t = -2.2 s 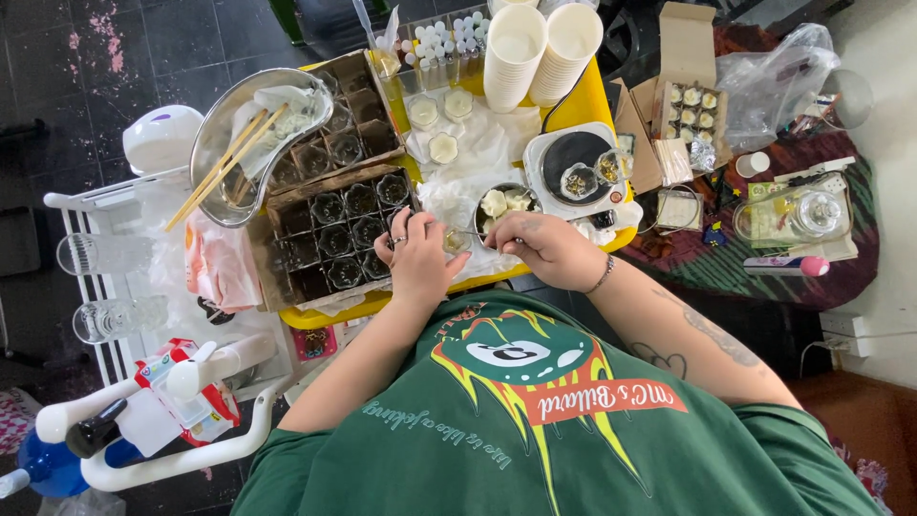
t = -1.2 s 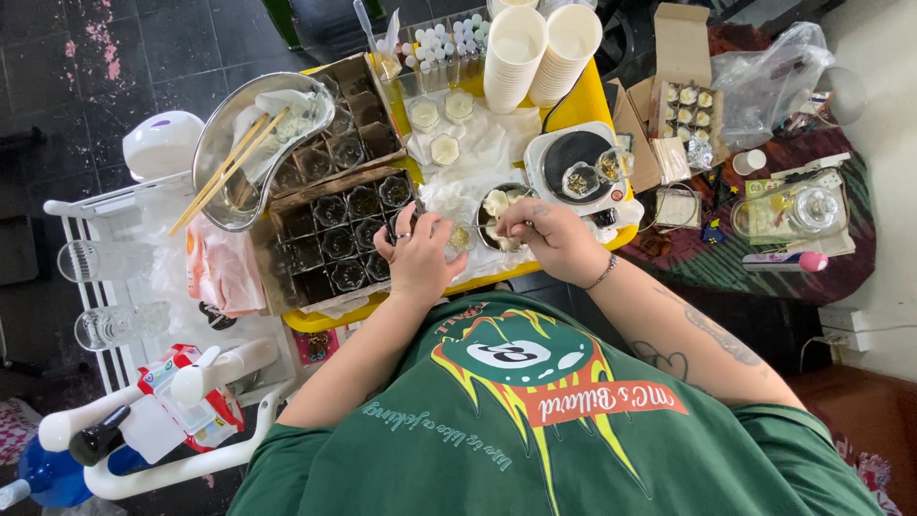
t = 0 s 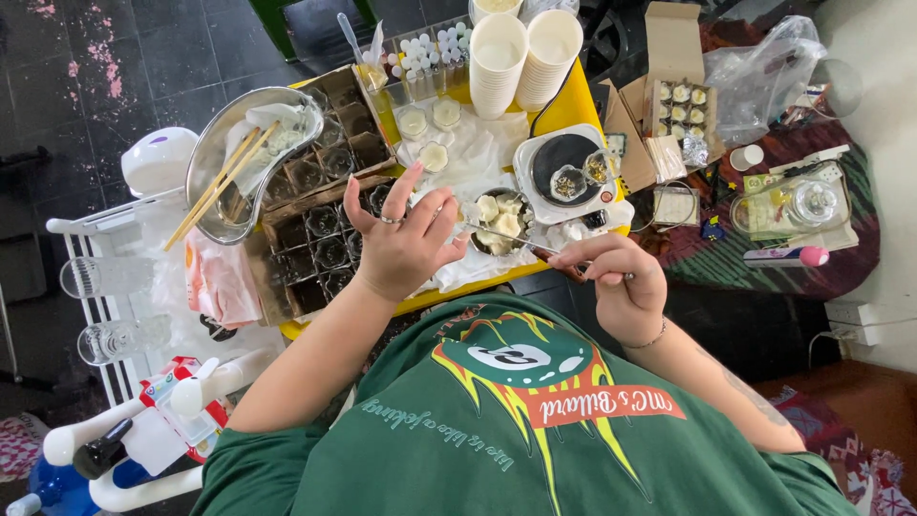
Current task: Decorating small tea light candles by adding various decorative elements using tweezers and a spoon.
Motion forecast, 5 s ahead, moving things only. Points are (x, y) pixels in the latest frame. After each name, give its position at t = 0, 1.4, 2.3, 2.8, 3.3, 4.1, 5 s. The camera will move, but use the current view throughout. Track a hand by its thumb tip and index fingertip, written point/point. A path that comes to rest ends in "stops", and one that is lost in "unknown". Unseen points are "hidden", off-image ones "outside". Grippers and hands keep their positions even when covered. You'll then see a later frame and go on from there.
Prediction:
small clear glass candle cup with gold flakes: (460, 221) (473, 220) (466, 221) (461, 226) (457, 233) (443, 253) (439, 264)
long thin metal spoon: (542, 248) (549, 243) (547, 251) (549, 237) (536, 242) (516, 256) (515, 246)
left hand: (465, 228)/(446, 209) (470, 238)/(454, 212) (467, 234)/(453, 212) (463, 237)/(450, 214) (462, 252)/(450, 223) (443, 280)/(436, 245) (428, 288)/(425, 254)
right hand: (607, 273)/(591, 271) (599, 262)/(588, 264) (604, 286)/(591, 277) (613, 263)/(597, 260) (591, 253)/(584, 254) (569, 251)/(567, 257) (582, 213)/(568, 223)

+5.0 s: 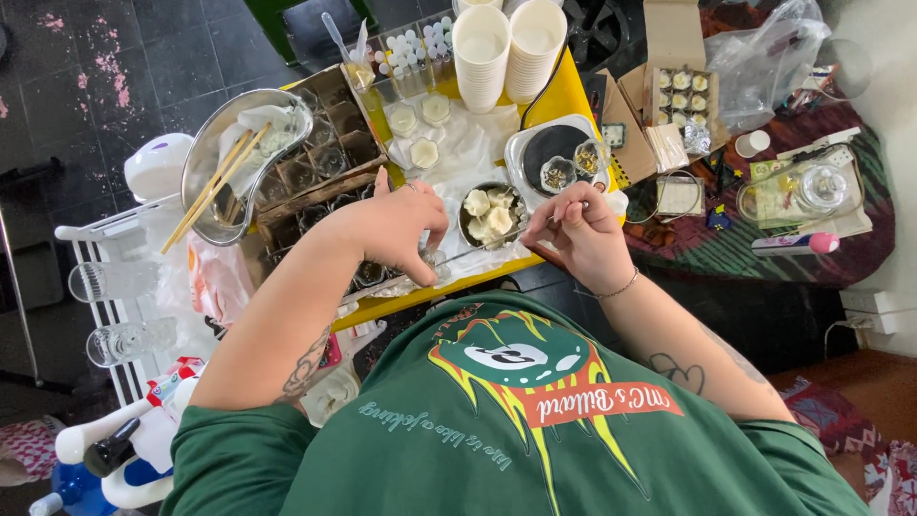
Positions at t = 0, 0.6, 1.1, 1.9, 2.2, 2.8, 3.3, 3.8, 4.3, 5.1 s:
small clear glass candle cup with gold flakes: (433, 259) (431, 259) (425, 248) (423, 243) (422, 240) (434, 235) (459, 253) (474, 270) (477, 270) (462, 240)
long thin metal spoon: (509, 239) (507, 239) (512, 232) (508, 228) (509, 226) (511, 241) (545, 223) (559, 201) (565, 207) (562, 208)
left hand: (423, 284)/(420, 250) (420, 286)/(417, 251) (418, 277)/(425, 222) (419, 264)/(425, 207) (417, 259)/(419, 211) (436, 266)/(423, 225) (453, 278)/(461, 234) (459, 296)/(482, 250) (461, 295)/(486, 254) (472, 264)/(462, 224)
right hand: (575, 205)/(561, 215) (574, 201)/(561, 213) (592, 207)/(575, 215) (582, 218)/(567, 224) (586, 215)/(573, 221) (558, 263)/(554, 256) (620, 214)/(602, 213) (668, 150)/(628, 162) (674, 166)/(634, 173) (669, 203)/(641, 202)

